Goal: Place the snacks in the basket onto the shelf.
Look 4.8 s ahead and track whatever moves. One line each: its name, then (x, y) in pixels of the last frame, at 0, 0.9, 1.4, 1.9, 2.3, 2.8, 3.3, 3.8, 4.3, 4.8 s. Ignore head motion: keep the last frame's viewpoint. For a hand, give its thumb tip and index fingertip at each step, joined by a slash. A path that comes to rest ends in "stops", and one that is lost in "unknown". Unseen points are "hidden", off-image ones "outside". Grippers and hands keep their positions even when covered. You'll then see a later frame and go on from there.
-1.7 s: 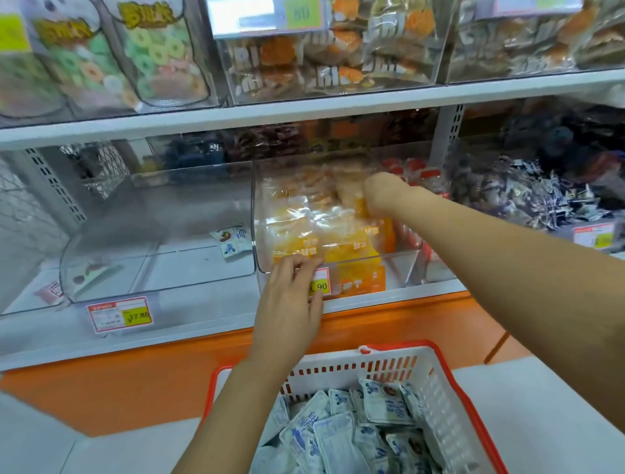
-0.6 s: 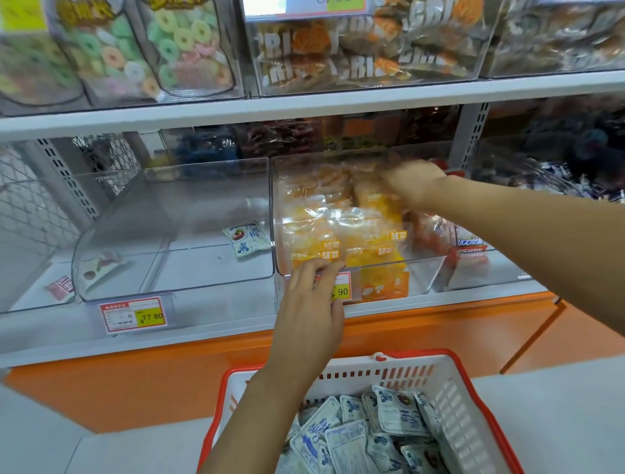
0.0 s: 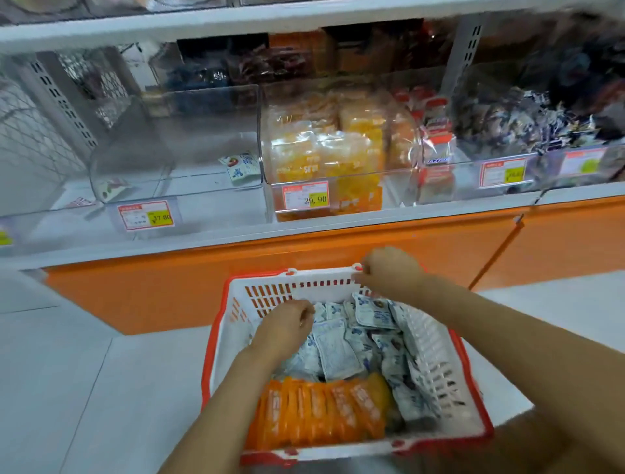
orange dried mango packet: (374, 403) (359, 411) (357, 317) (411, 108) (382, 125) (372, 149) (370, 141) hidden hidden hidden
orange dried mango packet: hidden hidden (376, 407) (376, 407) (376, 407) (376, 407) (376, 407) (376, 407) (376, 407) (333, 391)
left hand: (311, 312)/(315, 310) (304, 371)/(297, 387) (301, 267)/(309, 275) (373, 144)/(359, 129) (383, 158)/(358, 133) (365, 164)/(347, 131) (363, 164)/(344, 131) (354, 217)/(340, 232) (307, 371)/(298, 387) (306, 370)/(298, 385)
right hand: (353, 274)/(372, 283) (351, 398)/(373, 392) (363, 299)/(384, 303) (419, 81)/(406, 73) (379, 94)/(371, 95) (377, 132)/(364, 111) (387, 118)/(359, 96) (365, 194)/(390, 212) (378, 406)/(379, 405) (333, 398)/(355, 366)

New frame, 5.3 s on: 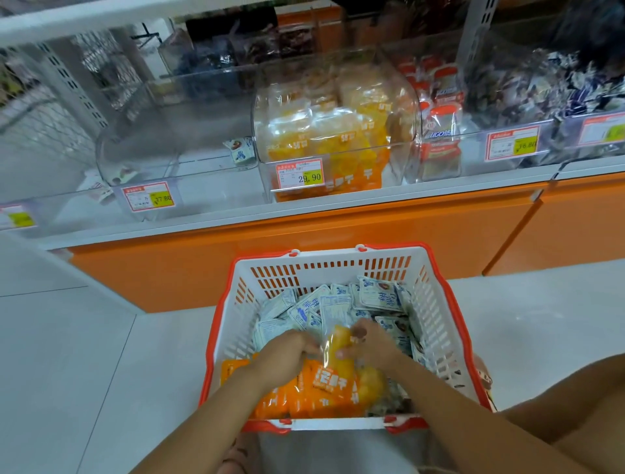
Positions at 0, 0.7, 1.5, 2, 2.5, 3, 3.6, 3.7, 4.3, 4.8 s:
orange dried mango packet: (334, 362) (426, 64) (380, 126) (382, 132) (382, 142) (377, 137) (374, 133) (373, 128) (370, 121) (370, 121)
left hand: (303, 353)/(326, 354) (370, 116)/(375, 106) (347, 144)/(346, 114) (347, 143)/(348, 114) (348, 145)/(349, 111) (348, 149)/(348, 121) (347, 147)/(352, 117) (350, 151)/(355, 116) (330, 140)/(327, 104) (323, 141)/(322, 115)
right hand: (335, 358)/(348, 335) (441, 48)/(453, 38) (382, 118)/(379, 101) (379, 133)/(368, 105) (391, 144)/(354, 108) (381, 113)/(346, 88) (383, 103)/(376, 92) (379, 130)/(383, 136) (347, 170)/(347, 173) (369, 124)/(376, 129)

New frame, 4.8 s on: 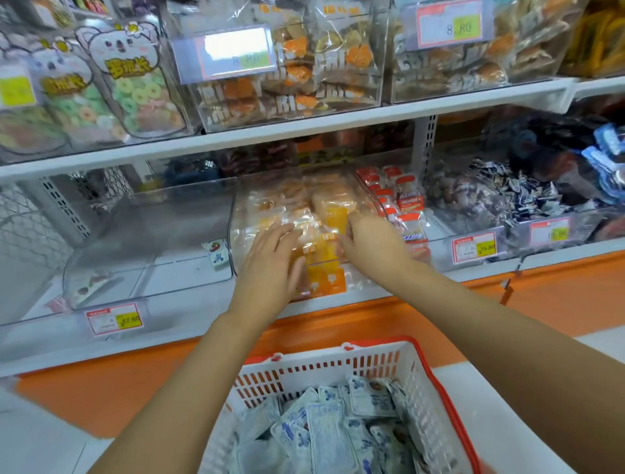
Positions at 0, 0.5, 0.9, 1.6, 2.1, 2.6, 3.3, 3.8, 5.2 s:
orange dried mango packet: hidden outside outside (366, 207) (375, 192) (352, 185) (381, 193) (360, 198) (346, 234)
left hand: (301, 254)/(300, 230) outside outside (331, 234)/(336, 243) (362, 237)/(362, 209) (330, 203)/(327, 206) (363, 236)/(347, 219) (345, 221)/(334, 218) (336, 245)/(326, 251)
right hand: (344, 235)/(351, 239) outside outside (382, 200)/(389, 195) (365, 175)/(374, 165) (346, 158)/(347, 156) (369, 177)/(386, 167) (359, 172)/(356, 167) (359, 220)/(349, 207)

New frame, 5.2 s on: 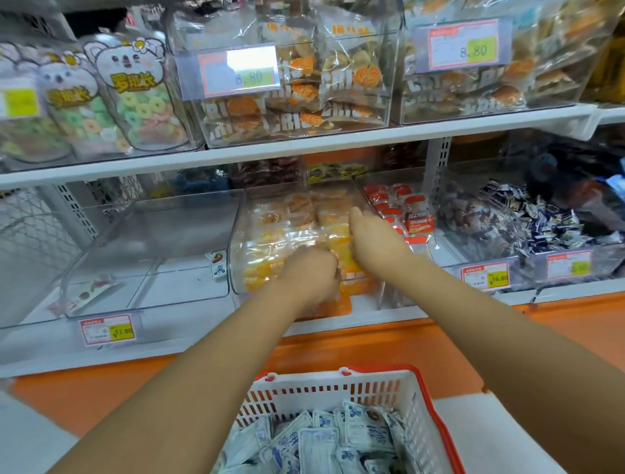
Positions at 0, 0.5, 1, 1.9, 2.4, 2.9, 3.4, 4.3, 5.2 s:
orange dried mango packet: hidden outside outside (342, 228) (350, 211) (351, 259) (350, 264) (350, 264) hidden
orange dried mango packet: hidden hidden hidden hidden hidden hidden hidden outside (336, 282)
left hand: (337, 266)/(327, 270) (259, 444)/(250, 462) outside (304, 265)/(300, 248) (359, 291)/(347, 253) (334, 295)/(333, 260) (332, 294)/(335, 252) outside (308, 295)/(308, 287)
right hand: (363, 240)/(353, 226) (324, 432)/(321, 410) outside (355, 210)/(354, 185) (353, 196)/(349, 177) (351, 232)/(338, 230) (355, 243)/(342, 221) outside (351, 275)/(347, 271)

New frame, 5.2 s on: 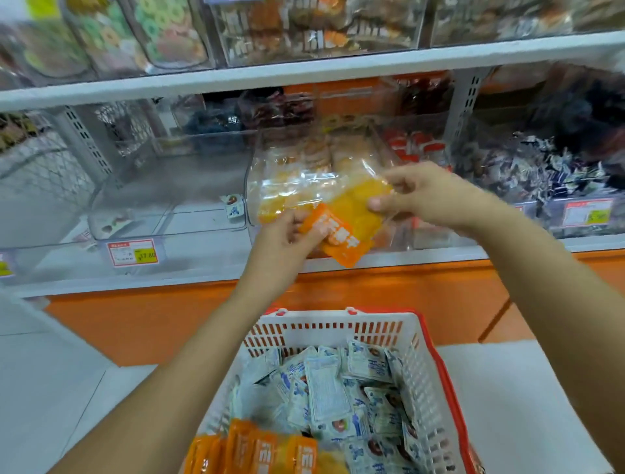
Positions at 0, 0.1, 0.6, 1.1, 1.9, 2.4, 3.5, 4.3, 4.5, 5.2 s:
orange dried mango packet: (350, 220) (373, 173) (365, 200) (362, 222) (364, 218) (364, 218) hidden hidden hidden hidden
orange dried mango packet: hidden hidden hidden hidden outside (282, 461) (345, 203) (363, 217) (356, 228) (356, 228)
orange dried mango packet: hidden hidden hidden hidden (314, 459) (314, 459) (314, 459) (314, 459) (314, 459) (293, 468)
left hand: (324, 225)/(324, 218) (334, 200)/(321, 183) (347, 221)/(338, 223) (340, 236)/(346, 217) (310, 467)/(302, 425) (284, 421)/(283, 431) (334, 212)/(340, 222) (318, 197)/(310, 190) (280, 211)/(277, 196) (207, 375)/(200, 366)
right hand: (368, 205)/(364, 202) (387, 156)/(382, 148) (371, 170)/(350, 159) (373, 182)/(361, 180) (356, 418)/(336, 398) (344, 416)/(344, 404) (359, 193)/(361, 184) (372, 189)/(368, 172) (325, 207)/(337, 196) outside/(302, 431)

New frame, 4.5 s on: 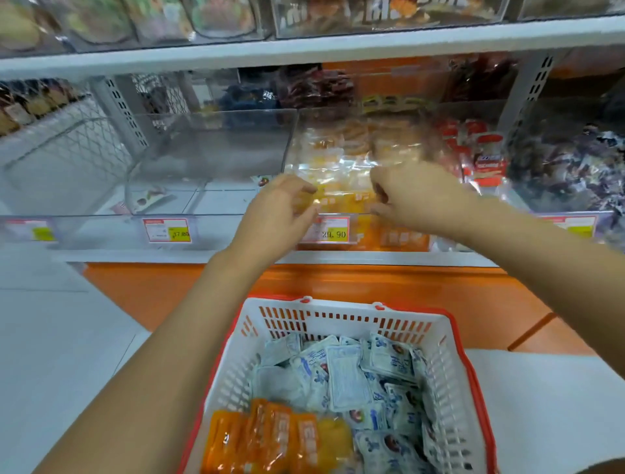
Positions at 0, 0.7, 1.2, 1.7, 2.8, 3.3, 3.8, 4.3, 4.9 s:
orange dried mango packet: (324, 442) (310, 458) (298, 370) (371, 164) (372, 201) (379, 214) (379, 214) (379, 214) hidden
orange dried mango packet: (283, 437) (283, 437) (283, 437) (283, 437) (283, 437) (283, 437) (315, 437) (332, 295) (427, 179)
left hand: (319, 201)/(316, 184) (231, 355)/(225, 345) (302, 340)/(301, 336) (323, 222)/(320, 204) (306, 191)/(314, 172) (244, 312)/(241, 304) (241, 375)/(214, 344) (315, 298)/(312, 299) (377, 208)/(374, 181)
right hand: (367, 199)/(382, 189) (317, 473)/(319, 420) (321, 352)/(330, 351) (393, 148)/(395, 134) (362, 201)/(360, 189) (302, 324)/(315, 314) (331, 451)/(336, 419) (350, 272)/(347, 258) (411, 167)/(401, 150)

